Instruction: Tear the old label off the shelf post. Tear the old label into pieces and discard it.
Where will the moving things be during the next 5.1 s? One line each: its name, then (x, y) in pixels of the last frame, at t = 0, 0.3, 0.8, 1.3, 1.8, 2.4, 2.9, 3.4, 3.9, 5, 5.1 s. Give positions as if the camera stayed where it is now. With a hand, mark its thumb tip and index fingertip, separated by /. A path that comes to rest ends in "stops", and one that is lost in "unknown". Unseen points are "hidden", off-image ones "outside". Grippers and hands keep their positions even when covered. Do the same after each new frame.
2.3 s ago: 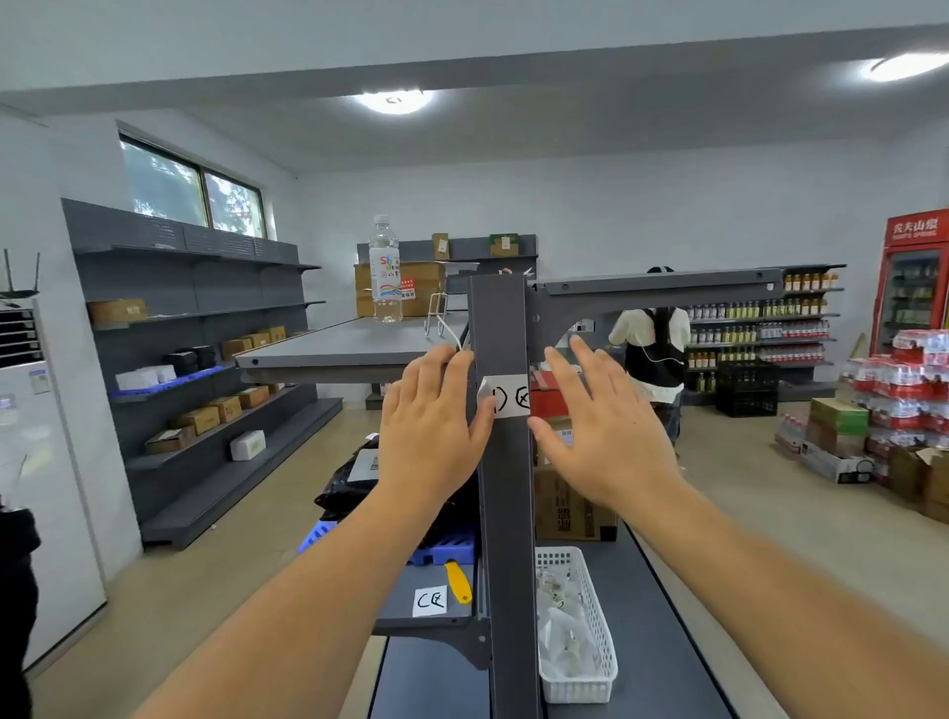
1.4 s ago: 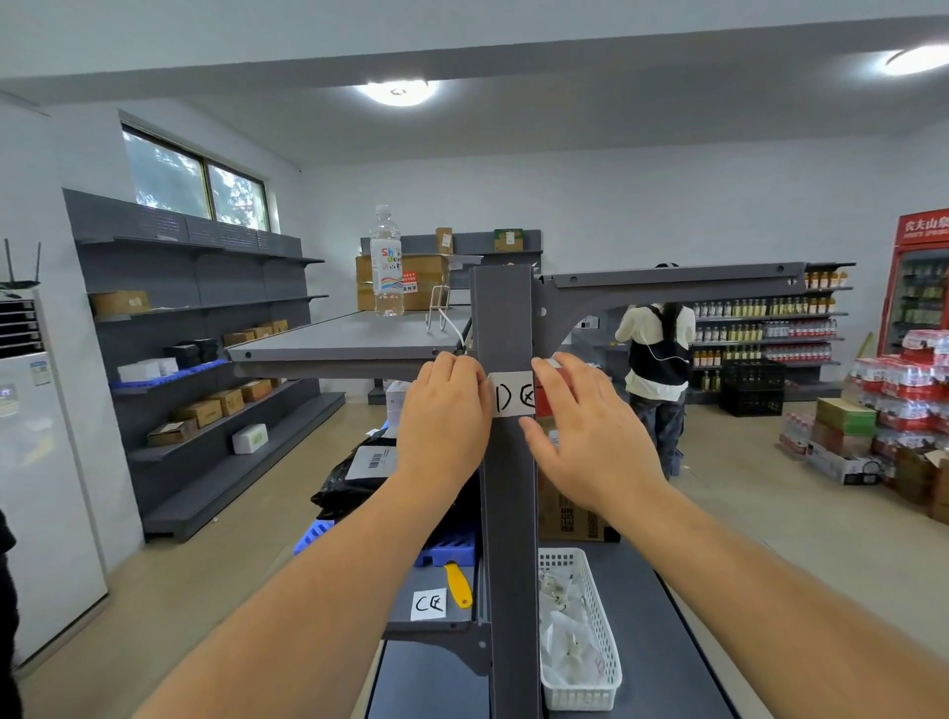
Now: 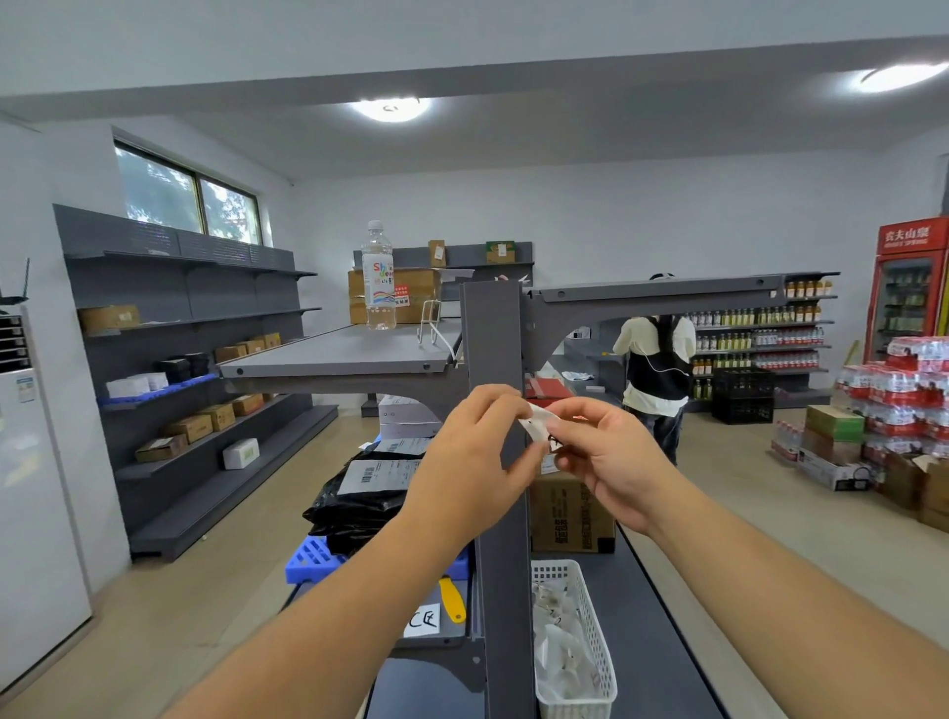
old white label marked D区: (537, 424) (535, 428) (550, 427) (561, 437) (555, 446) (575, 464) (584, 525) hidden hidden hidden hidden
new white label marked C区: (421, 620) (421, 620) (421, 620) (421, 620) (421, 620) (421, 620) (421, 620) (421, 620) (421, 620) (450, 566) (462, 543)
left hand: (539, 441)/(529, 416) (534, 434)/(534, 406) (537, 423)/(542, 427) (551, 441)/(562, 438) (554, 452)/(561, 432) (550, 458)/(558, 432) (465, 462)/(479, 456) (402, 503)/(415, 500) (419, 568)/(426, 559) (441, 579)/(445, 573) (444, 548)/(451, 548)
right hand: (546, 423)/(536, 420) (545, 436)/(544, 431) (552, 428)/(545, 421) (558, 433)/(552, 435) (558, 445)/(542, 450) (580, 464)/(577, 465) (587, 514)/(586, 523) (570, 559)/(572, 576) (557, 536)/(544, 539) (557, 500)/(554, 540) (537, 506)/(532, 548)

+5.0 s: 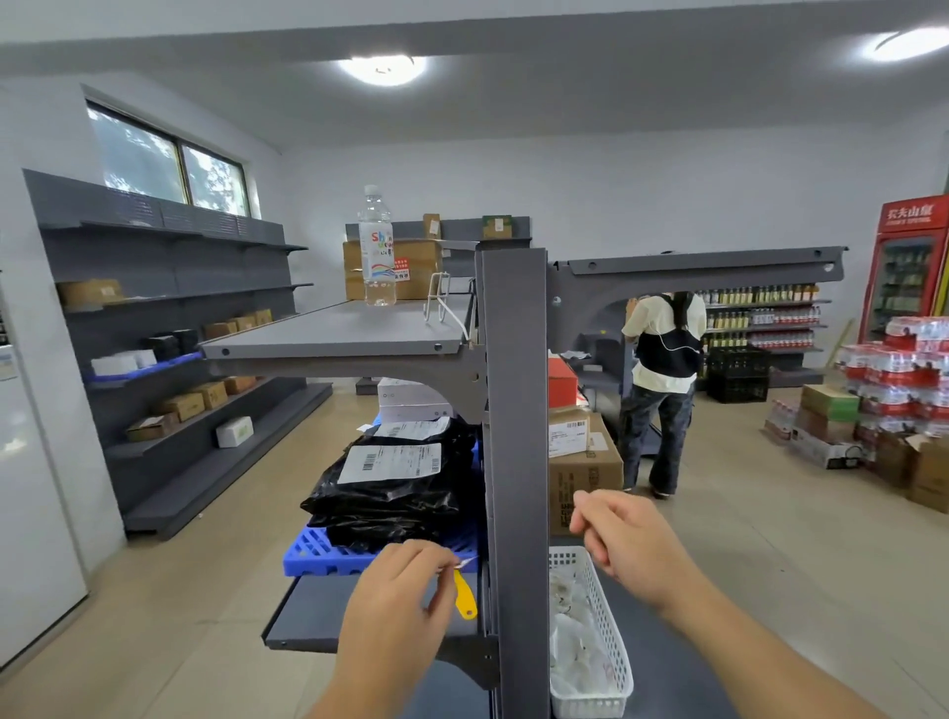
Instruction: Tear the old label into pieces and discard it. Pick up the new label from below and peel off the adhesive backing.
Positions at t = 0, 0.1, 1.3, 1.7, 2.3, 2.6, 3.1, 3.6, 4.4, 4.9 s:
new white label marked C区: (461, 563) (478, 542) (512, 499) (518, 499) (515, 504) (518, 498) (543, 491) (546, 488) (542, 508) (522, 479)
left hand: (451, 578)/(456, 572) (458, 548)/(464, 547) (518, 484)/(523, 481) (525, 485)/(531, 483) (524, 490)/(526, 488) (525, 491)/(529, 489) (547, 495)/(551, 486) (547, 490)/(553, 491) (534, 486)/(542, 500) (485, 474)/(505, 480)
right hand: (580, 493)/(578, 537) (559, 501)/(554, 547) (551, 487)/(540, 503) (552, 490)/(541, 504) (555, 498)/(541, 511) (549, 491)/(537, 504) (545, 486)/(535, 500) (550, 484)/(538, 498) (546, 489)/(537, 502) (587, 495)/(582, 507)

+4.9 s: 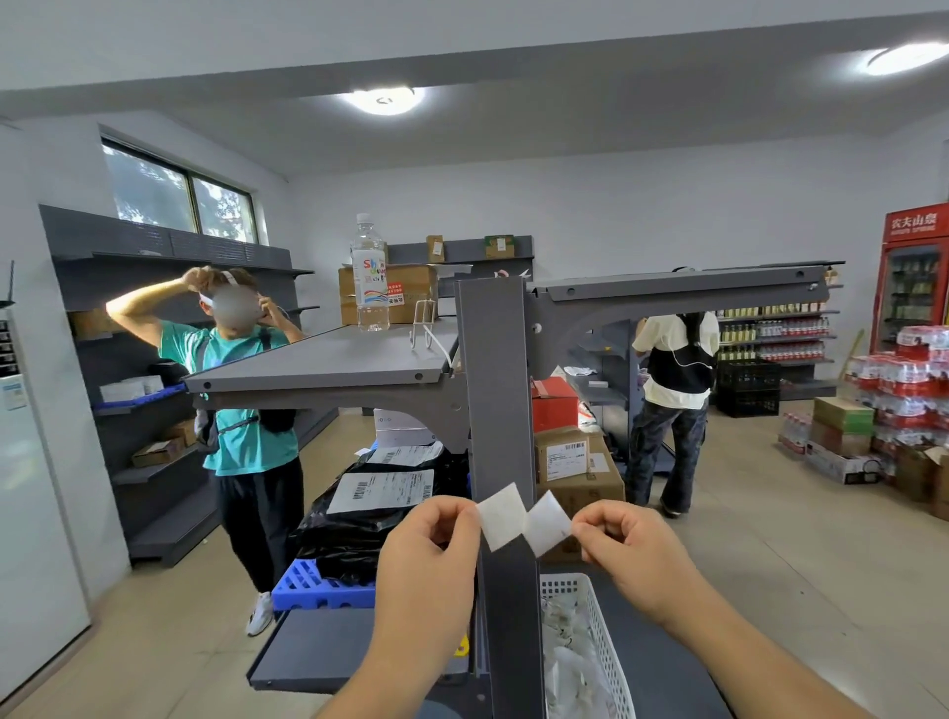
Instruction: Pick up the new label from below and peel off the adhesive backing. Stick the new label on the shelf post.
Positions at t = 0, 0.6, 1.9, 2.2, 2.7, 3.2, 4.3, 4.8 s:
new white label marked C区: (503, 516) (470, 539) (479, 550) (539, 548) (584, 564) (536, 570) (497, 442) (499, 441)
left hand: (467, 509)/(487, 516) (433, 530)/(453, 539) (442, 535)/(458, 548) (497, 526)/(513, 537) (540, 537)/(551, 541) (530, 522)/(544, 517) (480, 446)/(488, 455) (483, 448)/(485, 461)
right hand: (576, 528)/(570, 542) (615, 620)/(616, 638) (582, 529)/(583, 562) (544, 526)/(543, 557) (544, 564)/(538, 570) (538, 554)/(533, 579) (520, 435)/(520, 450) (520, 436)/(523, 452)

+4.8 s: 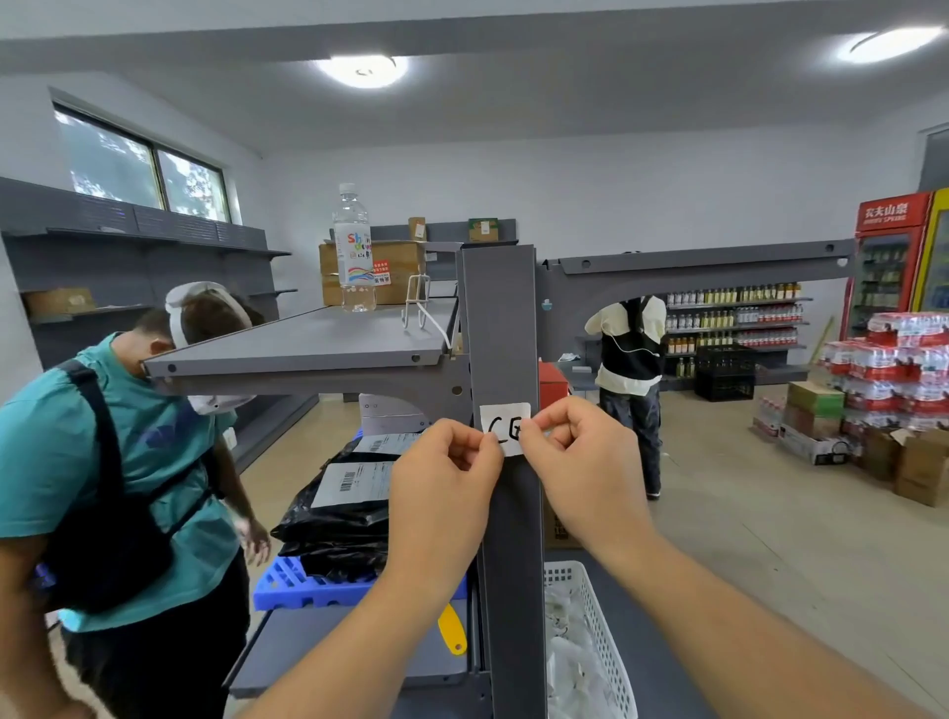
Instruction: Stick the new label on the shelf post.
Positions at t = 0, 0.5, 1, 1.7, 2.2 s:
left hand: (489, 436)/(492, 450) (494, 418)/(474, 435) (478, 400)/(477, 416) (490, 447)/(477, 461) (480, 447)/(482, 463)
right hand: (528, 423)/(533, 440) (527, 415)/(539, 412) (535, 396)/(536, 398) (524, 444)/(534, 409) (532, 440)/(539, 416)

